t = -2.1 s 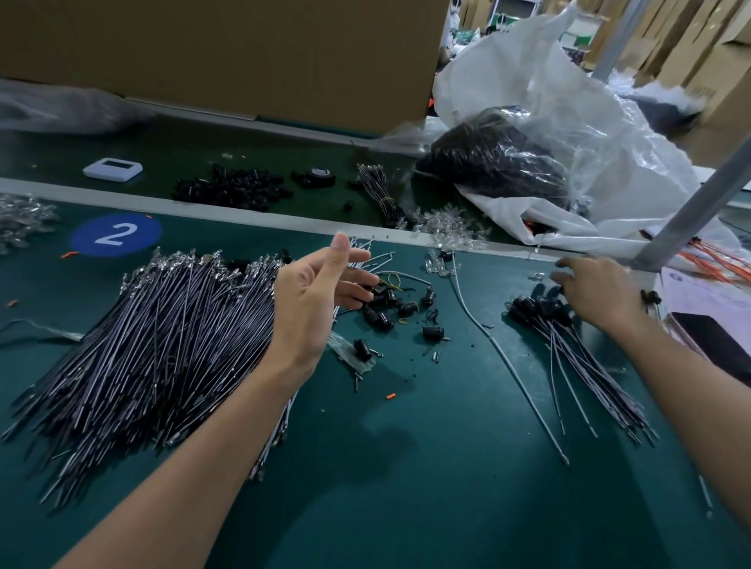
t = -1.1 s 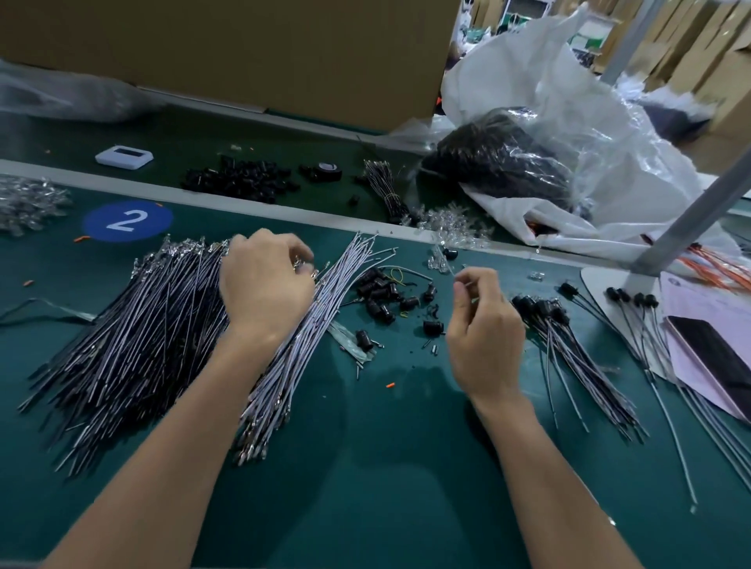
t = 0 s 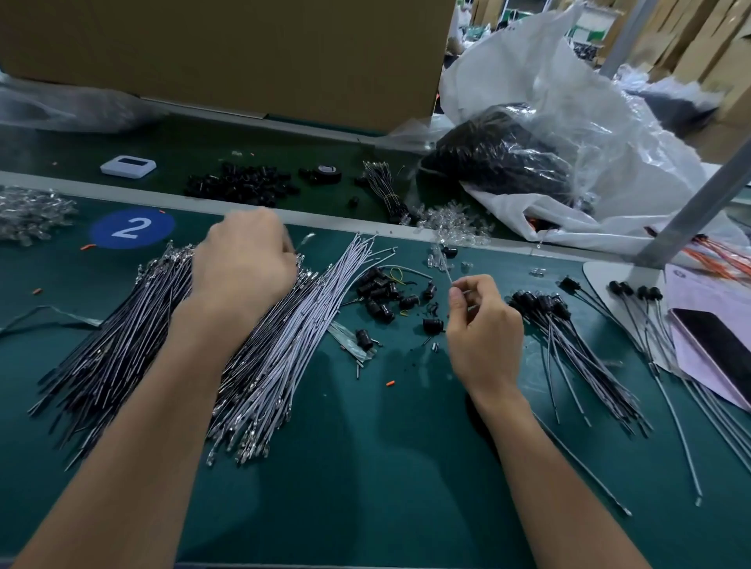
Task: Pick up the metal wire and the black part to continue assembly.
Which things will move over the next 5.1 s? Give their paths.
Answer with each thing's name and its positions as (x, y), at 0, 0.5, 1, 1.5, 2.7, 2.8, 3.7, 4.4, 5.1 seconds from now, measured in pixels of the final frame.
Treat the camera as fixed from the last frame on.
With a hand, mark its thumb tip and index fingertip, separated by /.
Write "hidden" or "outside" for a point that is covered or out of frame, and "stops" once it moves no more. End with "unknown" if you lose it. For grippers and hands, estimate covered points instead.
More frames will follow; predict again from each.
long white wire: (493, 358) (468, 369) (471, 369) (482, 338) (466, 312) (465, 315) (458, 327) (452, 312) (453, 310)
short black wire: hidden (434, 286) (450, 293) (467, 290) (459, 301) (458, 305) (433, 316) (366, 260) (367, 262)
small black plastic socket: hidden hidden hidden hidden (404, 289) (410, 296) (409, 283) (391, 264) (395, 268)
left hand: (287, 253)/(290, 258) (431, 341)/(445, 355) (437, 351)/(454, 358) (380, 282)/(381, 282) (405, 298)/(406, 281) (410, 305)/(412, 285) (408, 273)/(399, 269) (382, 259)/(380, 254) (386, 263)/(382, 257)
right hand: (457, 286)/(455, 289) (439, 289)/(429, 292) (447, 288)/(442, 285) (462, 284)/(458, 281) (440, 295)/(437, 292) (432, 296)/(429, 293) (435, 289)/(432, 291) (430, 300)/(430, 301) (433, 292)/(430, 296)

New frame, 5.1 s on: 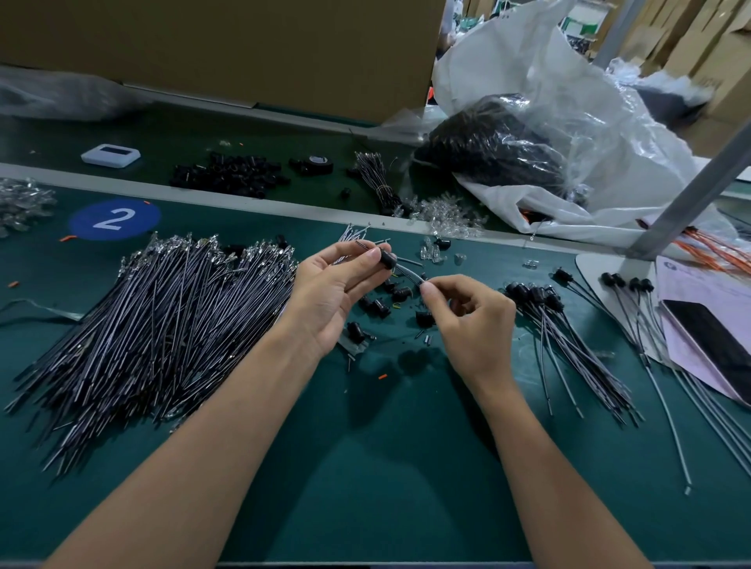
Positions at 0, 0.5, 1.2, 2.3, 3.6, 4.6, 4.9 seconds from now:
long white wire: (446, 303) (450, 310) (468, 347) (518, 397) (539, 287) (359, 424) (362, 425)
short black wire: (358, 253) (365, 260) (373, 259) (394, 266) (521, 279) (392, 289) (380, 285)
small black plastic socket: (387, 259) (397, 267) (407, 272) (413, 277) (532, 247) (417, 285) (407, 277)
left hand: (378, 254)/(374, 248) (387, 262)/(381, 256) (398, 268)/(388, 247) (410, 274)/(413, 271) (195, 204)/(219, 199) (414, 299)/(424, 281) (406, 283)/(414, 276)
right hand: (426, 284)/(422, 288) (415, 286)/(418, 283) (426, 282)/(425, 284) (409, 285)/(415, 269) (534, 249)/(513, 241) (421, 290)/(412, 298) (444, 280)/(436, 288)

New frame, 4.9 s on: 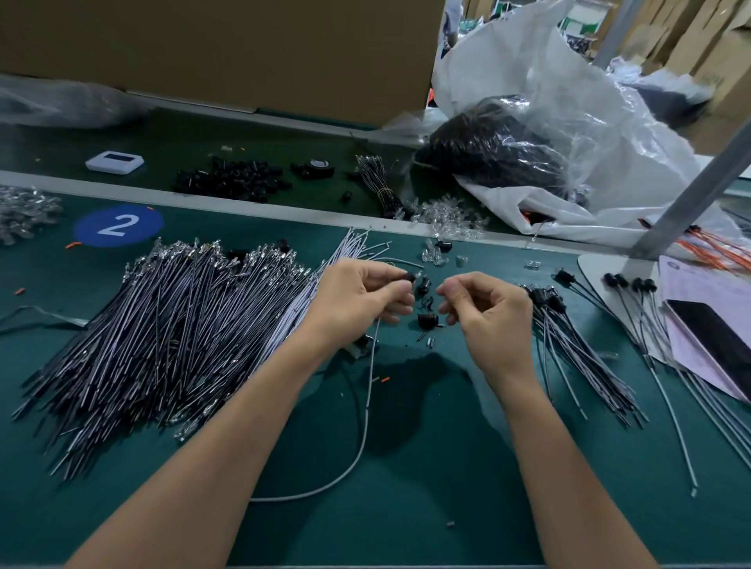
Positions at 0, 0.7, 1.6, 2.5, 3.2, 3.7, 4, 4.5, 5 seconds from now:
long white wire: (365, 428) (363, 410) (363, 407) (361, 407) (370, 414) (362, 404) (360, 403) (379, 407) (304, 379)
short black wire: (381, 287) (408, 349) (404, 354) (420, 339) (422, 339) (428, 301) (429, 296) (410, 316) (298, 237)
small black plastic socket: (408, 279) (419, 257) (407, 272) (402, 270) (407, 276) (423, 257) (426, 257) (411, 250) (310, 195)
left hand: (407, 286)/(415, 278) (419, 271)/(423, 267) (406, 257)/(408, 251) (403, 257)/(410, 252) (403, 263)/(407, 261) (428, 280)/(434, 265) (428, 276)/(433, 250) (416, 266)/(420, 247) (312, 207)/(324, 202)
right hand: (445, 282)/(437, 291) (414, 287)/(406, 293) (405, 292)/(401, 297) (407, 298)/(394, 292) (410, 288)/(395, 292) (419, 283)/(411, 290) (422, 282)/(413, 295) (404, 293)/(396, 304) (491, 259)/(442, 266)

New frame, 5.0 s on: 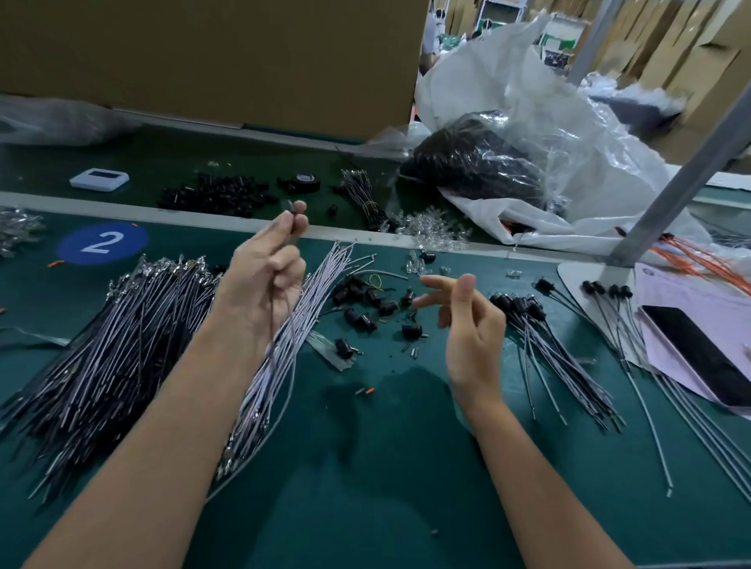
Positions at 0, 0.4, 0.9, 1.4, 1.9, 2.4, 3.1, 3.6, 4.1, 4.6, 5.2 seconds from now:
long white wire: (289, 393) (321, 421) (312, 419) (308, 421) (318, 422) (315, 425) (309, 424) (308, 422) (306, 421) (309, 425) (309, 427)
short black wire: (282, 252) (331, 322) hidden hidden hidden hidden hidden hidden hidden hidden hidden
small black plastic socket: (292, 211) (361, 288) (366, 280) (377, 281) (394, 293) (395, 302) (385, 297) (388, 296) (392, 301) (396, 306) (396, 299)
tiny clear plastic insert: hidden hidden (423, 259) (396, 270) (401, 289) (403, 299) (405, 290) (399, 293) (400, 299) (401, 304) (401, 296)
left hand: (294, 223)/(306, 218) (359, 294)/(361, 290) (364, 286)/(373, 279) (375, 285)/(375, 283) (386, 298)/(390, 289) (383, 307)/(388, 302) (377, 300)/(386, 292) (381, 301)/(388, 290) (384, 305)/(391, 292) stops
right hand: (467, 271)/(422, 278) (420, 317)/(408, 305) (441, 274)/(426, 257) (400, 273)/(394, 272) (402, 288)/(399, 283) (404, 297)/(396, 294) (409, 287)/(406, 287) (402, 298)/(398, 286) (403, 303)/(402, 297) (400, 312)/(400, 299) (398, 305)/(401, 293)

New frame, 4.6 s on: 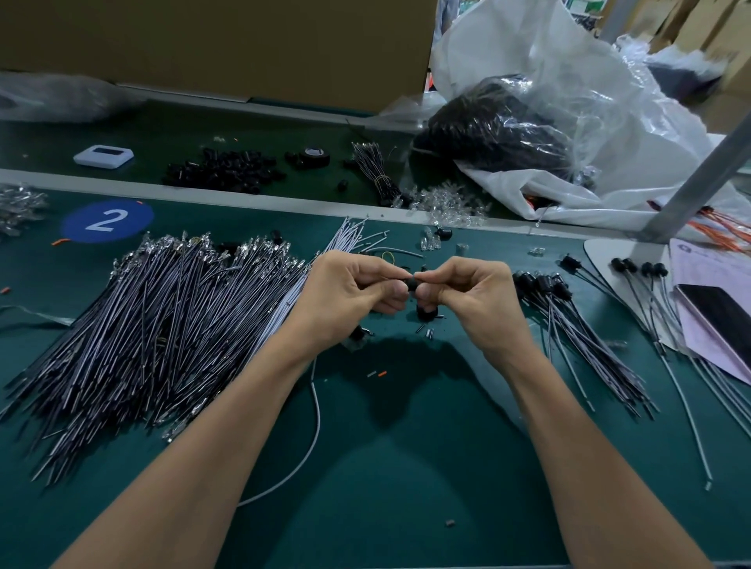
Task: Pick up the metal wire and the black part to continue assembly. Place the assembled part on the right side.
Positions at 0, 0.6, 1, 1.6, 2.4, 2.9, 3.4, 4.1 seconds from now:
long white wire: (318, 411) (316, 415) (482, 206) (713, 345) (717, 361) stops
short black wire: hidden hidden (515, 195) (655, 291) hidden hidden hidden hidden
small black plastic socket: (412, 284) (412, 276) (597, 132) (633, 250) stops
long white wire: hidden hidden hidden hidden hidden (297, 306) (342, 269) (493, 297)
left hand: (399, 288)/(411, 270) (401, 282)/(411, 268) (448, 265)/(473, 249) outside/(743, 469) (288, 309)/(288, 327) (300, 312)/(296, 324) (350, 321)/(340, 302) (292, 302)/(301, 294)
right hand: (415, 292)/(415, 278) (413, 283)/(416, 271) (600, 134)/(572, 146) (616, 236)/(620, 248) (406, 323)/(393, 322) (375, 341)/(362, 340) (332, 251)/(326, 255) (485, 183)/(461, 170)

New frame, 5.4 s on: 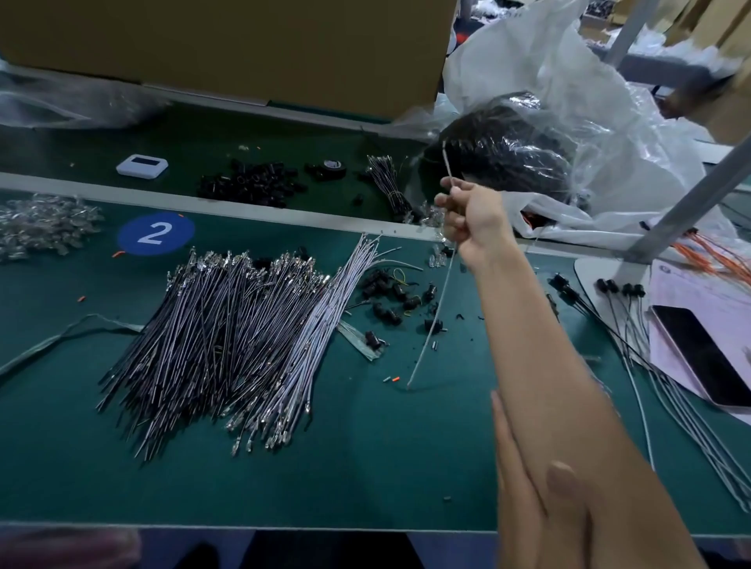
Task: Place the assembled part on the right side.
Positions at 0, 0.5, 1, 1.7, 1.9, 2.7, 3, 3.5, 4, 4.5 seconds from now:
long white wire: (447, 276) (483, 254) (529, 264) (560, 362) (525, 379) (435, 346) (430, 355) (435, 348) (495, 344) (495, 343)
short black wire: hidden hidden hidden (272, 304) (329, 298) (408, 328) (406, 336) (414, 330) (482, 323) (479, 328)
right hand: (454, 197)/(443, 187) (496, 182)/(482, 171) (545, 175)/(531, 165) (564, 257)/(547, 245) (490, 274)/(477, 274) (418, 333)/(403, 335) (408, 341)/(396, 345) (419, 340)/(409, 341) (485, 333)/(474, 330) (482, 332)/(472, 330)

